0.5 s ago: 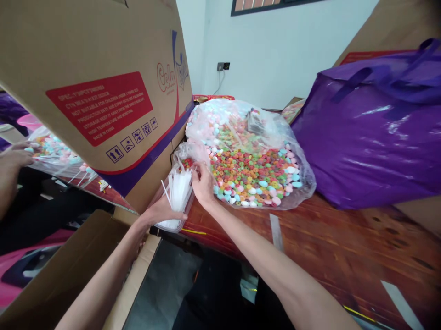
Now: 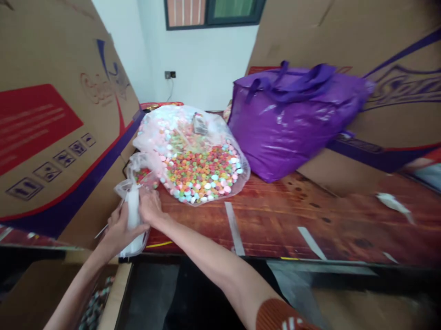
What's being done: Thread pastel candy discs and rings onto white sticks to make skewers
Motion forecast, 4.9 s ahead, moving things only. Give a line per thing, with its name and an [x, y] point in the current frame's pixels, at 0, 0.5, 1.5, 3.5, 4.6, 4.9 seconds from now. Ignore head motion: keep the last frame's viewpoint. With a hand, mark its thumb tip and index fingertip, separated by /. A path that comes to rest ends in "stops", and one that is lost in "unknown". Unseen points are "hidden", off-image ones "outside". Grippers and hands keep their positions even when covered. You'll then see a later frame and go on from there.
large clear bag of candy: [193, 156] [196, 158] [208, 155] [199, 156] stops
small handful of white sticks: hidden hidden hidden hidden [257, 185] [264, 193]
right hand: [140, 200]/[136, 197] [239, 182]/[244, 180] [257, 191]/[257, 199] unknown

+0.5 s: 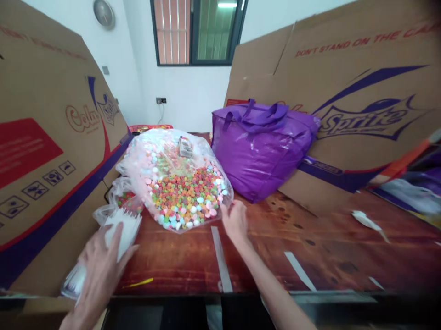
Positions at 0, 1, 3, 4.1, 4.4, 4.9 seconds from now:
large clear bag of candy: [179, 180] [189, 178] [182, 177] stops
small handful of white sticks: hidden hidden hidden [239, 205] [247, 214] [237, 219]
left hand: [131, 239]/[124, 223] [181, 228]/[180, 236] [182, 241]/[185, 231] [184, 235]/[183, 228] [186, 235]/[186, 228] [183, 232]/[185, 227]
right hand: [221, 203]/[227, 201] [238, 212]/[240, 220] unknown

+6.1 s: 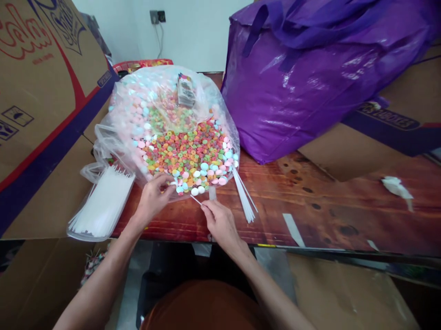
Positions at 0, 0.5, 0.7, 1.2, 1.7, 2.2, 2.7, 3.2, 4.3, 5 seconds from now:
single white skewer stick: [200, 204] [191, 209] [188, 209] [187, 210] [186, 192] [194, 195] [189, 193] [194, 189] [194, 200] [192, 201]
white candy disc: [173, 183] [176, 202] [173, 196] [178, 200] [182, 188] [189, 189] [185, 186] [190, 180] [188, 189] [187, 191]
left hand: [174, 186]/[175, 185] [174, 203]/[180, 195] [174, 200]/[174, 191] [177, 202]/[179, 195] [178, 197]/[182, 184] [177, 195]/[183, 193] [181, 190]/[182, 186] [175, 190]/[174, 189] [171, 187]/[173, 183] [174, 182]/[177, 179]
right hand: [204, 206]/[199, 209] [197, 213]/[192, 216] [194, 214]/[189, 216] [193, 215]/[189, 224] [188, 195]/[183, 200] [191, 192]/[191, 199] [185, 191]/[187, 198] [190, 189]/[188, 193] [192, 203]/[188, 203] [192, 204]/[187, 205]

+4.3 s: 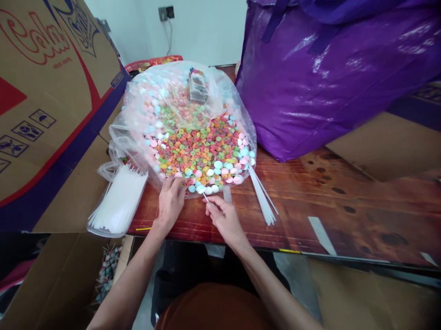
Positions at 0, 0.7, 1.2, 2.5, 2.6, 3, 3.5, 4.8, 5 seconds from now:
single white skewer stick: [207, 200] [206, 201] [205, 201] [207, 200] [207, 199] [206, 201] [206, 201] [201, 208] [199, 208]
white candy disc: [201, 189] [200, 190] [200, 191] [201, 189] [201, 188] [200, 189] [200, 190] [195, 197] [193, 199]
left hand: [183, 186]/[186, 182] [186, 181]/[189, 178] [190, 184]/[190, 182] [189, 187]/[194, 186] [189, 188]/[192, 187] [177, 184]/[182, 183] [135, 152]/[137, 153] [190, 196]/[185, 190] [188, 194]/[185, 192]
right hand: [206, 203]/[201, 202] [206, 204]/[200, 205] [206, 205]/[200, 204] [207, 204]/[202, 203] [208, 204]/[202, 204] [206, 206]/[203, 204] [205, 205]/[202, 204] [204, 211]/[198, 213] [203, 210]/[200, 219]

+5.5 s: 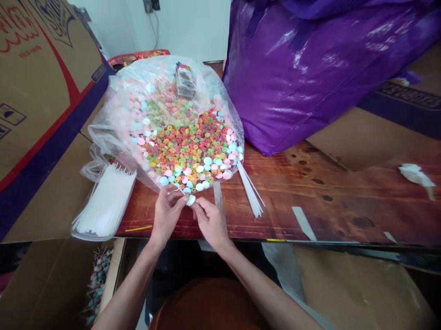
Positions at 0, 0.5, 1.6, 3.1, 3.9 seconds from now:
single white skewer stick: [192, 202] [211, 198] [209, 201] [195, 207] [221, 198]
white candy disc: [191, 200] [209, 196] [207, 197] [193, 204] [219, 196]
green candy ring: [187, 196] [206, 191] [204, 192] [190, 199] [216, 191]
pale blue candy disc: hidden [186, 192] [185, 198] [187, 193] [213, 186]
left hand: [186, 194]/[179, 188] [185, 196]/[187, 192] [184, 200]/[188, 198] [185, 197]/[189, 188] [193, 190]/[197, 184]
right hand: [194, 203]/[196, 215] [211, 201]/[210, 211] [211, 203]/[208, 211] [196, 209]/[197, 221] [222, 201]/[218, 209]

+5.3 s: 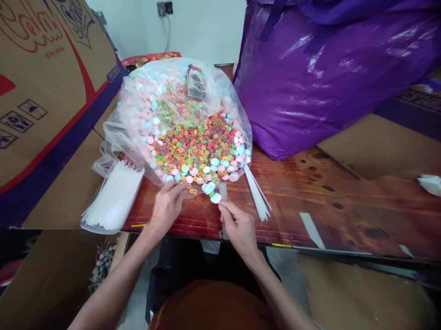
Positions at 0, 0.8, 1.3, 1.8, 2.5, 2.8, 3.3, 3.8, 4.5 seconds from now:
single white skewer stick: [218, 202] [215, 206] [210, 207] [206, 210] [206, 208] [220, 205] [226, 206] stops
white candy disc: [216, 198] [212, 202] [207, 203] [203, 207] [205, 207] [218, 202] [224, 203] stops
green candy ring: [212, 194] [209, 198] [203, 199] [199, 203] [203, 204] [216, 198] [222, 198] stops
pale blue candy disc: [209, 188] [205, 193] [199, 195] [195, 198] [201, 201] [214, 194] [220, 194] stops
orange candy ring: [193, 191] [192, 186] [193, 189] [190, 194] [197, 197] [212, 189] [217, 189] stops
left hand: [182, 190]/[188, 188] [195, 186]/[194, 182] [195, 190]/[193, 185] [191, 190]/[191, 189] [199, 193]/[202, 199] [191, 179]/[195, 178] [191, 180]/[192, 177] [206, 188]/[212, 186] [205, 190]/[203, 186]
right hand: [221, 207]/[214, 205] [219, 210]/[211, 209] [214, 211]/[205, 212] [210, 213]/[203, 216] [207, 210]/[210, 224] [220, 207]/[220, 221] [226, 207]/[227, 222] stops

